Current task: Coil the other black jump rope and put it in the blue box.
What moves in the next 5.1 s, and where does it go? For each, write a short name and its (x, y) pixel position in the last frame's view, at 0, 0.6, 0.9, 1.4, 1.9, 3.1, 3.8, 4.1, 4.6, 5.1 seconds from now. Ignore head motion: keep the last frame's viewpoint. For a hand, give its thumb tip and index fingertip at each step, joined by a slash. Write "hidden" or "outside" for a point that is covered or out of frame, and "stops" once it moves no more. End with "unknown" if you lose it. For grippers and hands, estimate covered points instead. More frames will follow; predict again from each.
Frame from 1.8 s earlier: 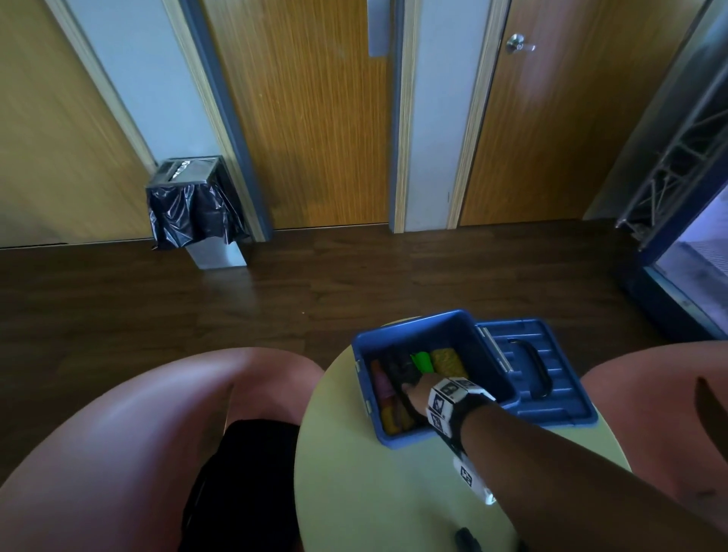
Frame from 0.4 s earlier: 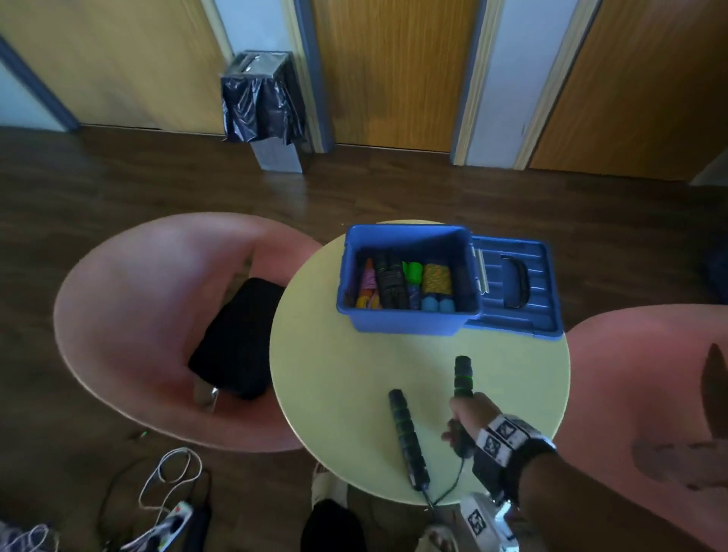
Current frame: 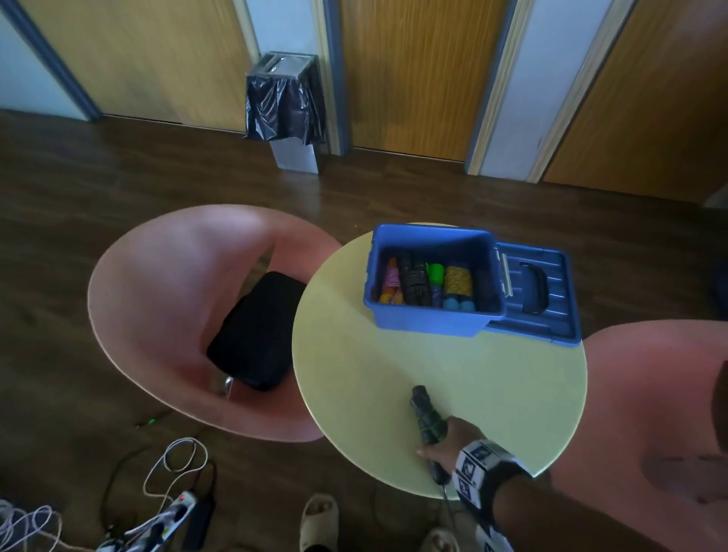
black jump rope with green-striped handles: hidden hidden (517, 333) (646, 304) (674, 395) outside outside outside (714, 326) (686, 328)

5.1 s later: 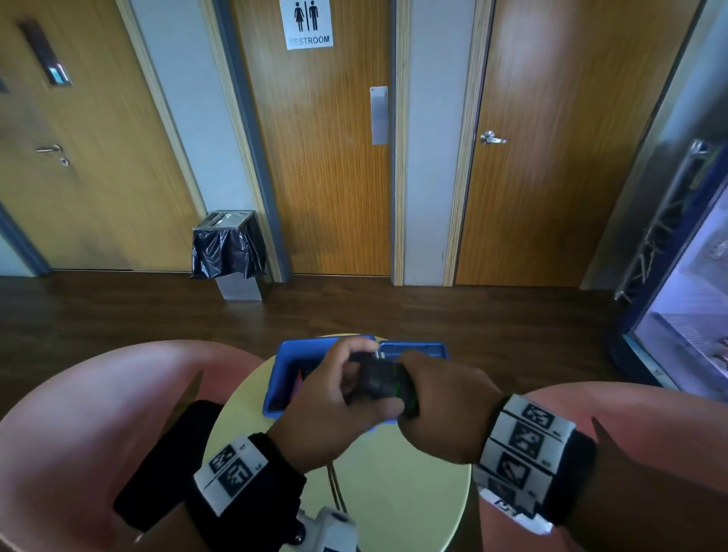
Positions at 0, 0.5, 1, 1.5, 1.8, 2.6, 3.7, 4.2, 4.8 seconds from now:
black jump rope with green-striped handles: (382, 385) (440, 418) (451, 404) (463, 418) (471, 427) (409, 403) (401, 376) (397, 365) (390, 360)
left hand: (397, 410)/(382, 353) (404, 370)/(384, 401) (410, 362)/(398, 400) (418, 365)/(421, 386) (416, 370)/(398, 392) (400, 387)/(400, 403) (400, 398)/(392, 419) (388, 394)/(394, 430) (379, 392)/(369, 418)
right hand: (400, 406)/(400, 387) (419, 432)/(408, 411) (430, 421)/(423, 397) (451, 424)/(424, 394) (462, 433)/(428, 398) (418, 418)/(415, 388) (415, 395)/(421, 377) (410, 383)/(420, 358) (397, 380)/(392, 315)

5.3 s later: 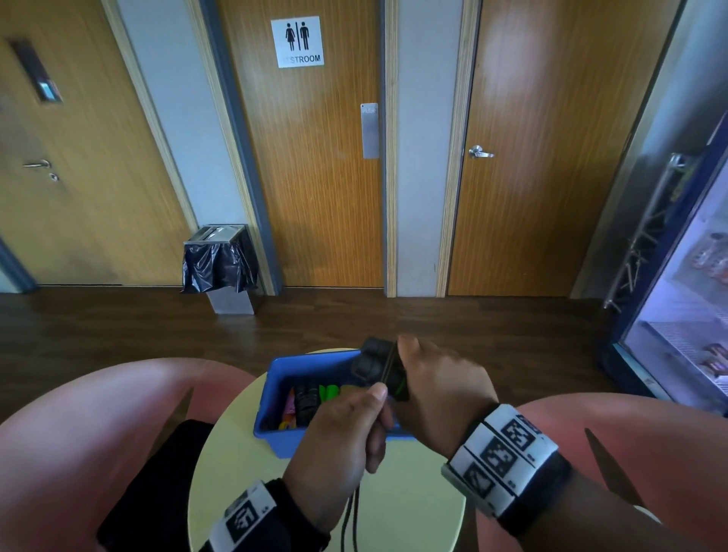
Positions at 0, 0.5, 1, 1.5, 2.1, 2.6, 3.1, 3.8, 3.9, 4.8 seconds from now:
black jump rope with green-striped handles: (382, 368) (406, 417) (421, 432) (426, 432) (416, 441) (422, 459) (388, 455) (371, 410) (371, 422) (385, 417)
left hand: (384, 387)/(390, 434) (373, 400)/(364, 434) (382, 391)/(357, 422) (394, 401)/(352, 410) (384, 396)/(383, 327) (381, 391)/(402, 342) (360, 399)/(371, 347) (350, 395)/(341, 334) (340, 409)/(343, 341) (355, 371)/(340, 373)
right hand: (386, 387)/(398, 354) (381, 436)/(380, 427) (397, 427)/(372, 420) (399, 430)/(357, 395) (387, 428)/(355, 413) (384, 415)/(341, 421) (365, 452)/(331, 453) (349, 466)/(354, 425) (350, 484)/(343, 431) (369, 453)/(346, 427)

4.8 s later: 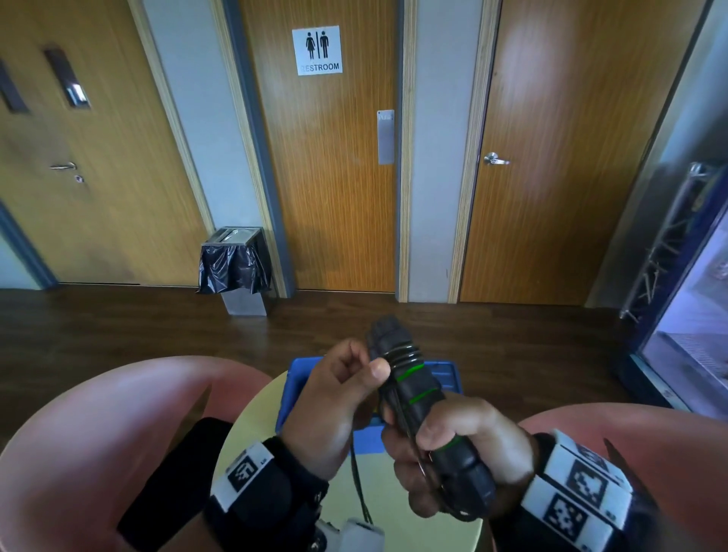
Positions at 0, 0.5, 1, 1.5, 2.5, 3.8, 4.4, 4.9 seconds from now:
black jump rope with green-striped handles: (427, 413) (436, 412) (401, 380) (395, 370) (385, 407) (385, 388) (261, 372) (232, 341)
left hand: (399, 368)/(378, 371) (397, 358)/(408, 365) (384, 361)/(386, 341) (401, 350)/(388, 346) (384, 403)/(382, 392) (357, 376)/(332, 407) (238, 337)/(248, 350) (212, 333)/(193, 369)
right hand: (416, 446)/(388, 422) (423, 419)/(378, 413) (376, 414)/(382, 390) (375, 410)/(404, 340) (385, 459)/(370, 361) (384, 429)/(397, 407) (229, 387)/(246, 380) (210, 368)/(247, 346)

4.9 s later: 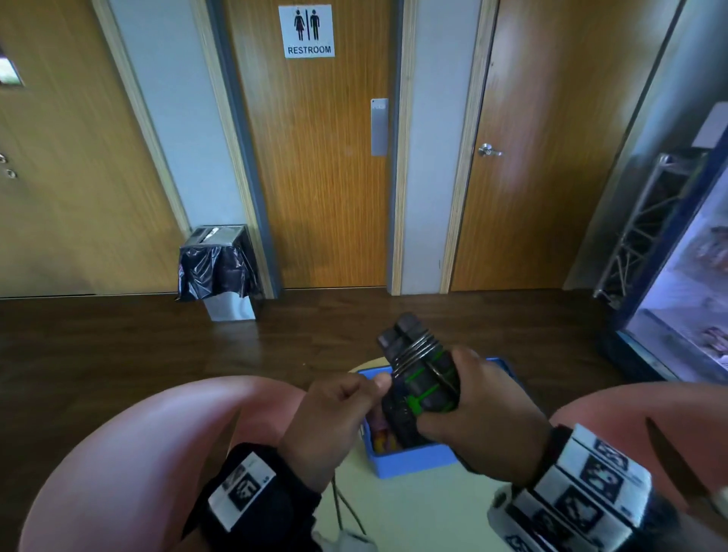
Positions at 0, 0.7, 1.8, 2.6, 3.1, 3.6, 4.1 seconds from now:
black jump rope with green-striped handles: (421, 379) (434, 411) (401, 376) (501, 380) (637, 388) (607, 371) (680, 388)
left hand: (384, 371)/(377, 418) (402, 367)/(394, 373) (398, 364)/(389, 343) (505, 347)/(465, 323) (629, 350)/(567, 326) (632, 343)/(582, 341) (681, 355)/(594, 338)
right hand: (419, 419)/(435, 383) (425, 431)/(401, 421) (391, 420)/(418, 385) (476, 410)/(472, 390) (648, 406)/(627, 408) (617, 435)/(587, 395) outside/(665, 424)

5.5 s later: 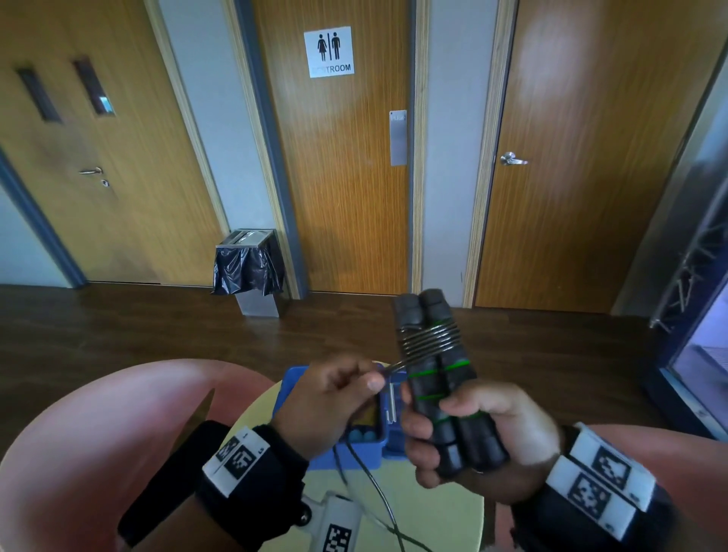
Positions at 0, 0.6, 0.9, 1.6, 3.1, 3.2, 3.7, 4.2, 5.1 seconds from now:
black jump rope with green-striped handles: (442, 381) (382, 463) (393, 385) (387, 345) (248, 363) (238, 364) (198, 363) (170, 351) (235, 386)
left hand: (383, 379)/(379, 386) (400, 428)/(371, 419) (394, 398)/(398, 388) (384, 353)/(422, 378) (234, 370)/(205, 403) (216, 366)/(188, 399) (170, 366)/(148, 390) (135, 340)/(123, 372) (219, 373)/(229, 382)
right hand: (431, 410)/(400, 400) (415, 471)/(403, 446) (416, 405)/(398, 347) (430, 407)/(411, 333) (221, 384)/(214, 382) (207, 389)/(205, 384) (158, 399)/(165, 386) (128, 388)/(144, 369) (256, 394)/(275, 375)

